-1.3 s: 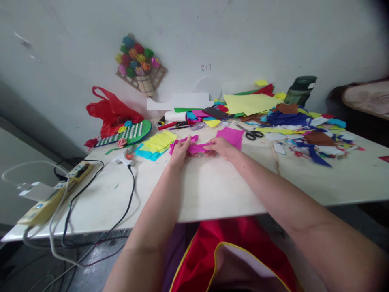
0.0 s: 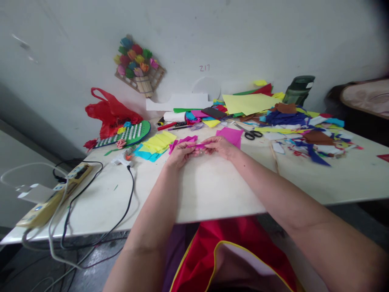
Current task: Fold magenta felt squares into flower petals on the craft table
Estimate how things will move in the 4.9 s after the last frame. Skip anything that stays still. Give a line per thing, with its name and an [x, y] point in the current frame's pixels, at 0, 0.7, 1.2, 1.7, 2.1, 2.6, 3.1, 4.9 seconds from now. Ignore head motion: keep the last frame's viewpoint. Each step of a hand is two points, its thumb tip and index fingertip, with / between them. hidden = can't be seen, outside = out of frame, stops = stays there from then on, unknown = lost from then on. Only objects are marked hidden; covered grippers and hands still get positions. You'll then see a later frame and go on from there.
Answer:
left hand: [194, 149]/[196, 144] [193, 148]/[194, 145] [190, 144]/[195, 145] [193, 148]/[196, 141] [192, 147]/[194, 143] [195, 144]/[193, 145] [186, 137]/[189, 142] [200, 150]/[191, 156]
right hand: [204, 147]/[202, 143] [206, 146]/[203, 144] [208, 138]/[203, 143] [204, 145]/[201, 143] [201, 148]/[199, 145] stops

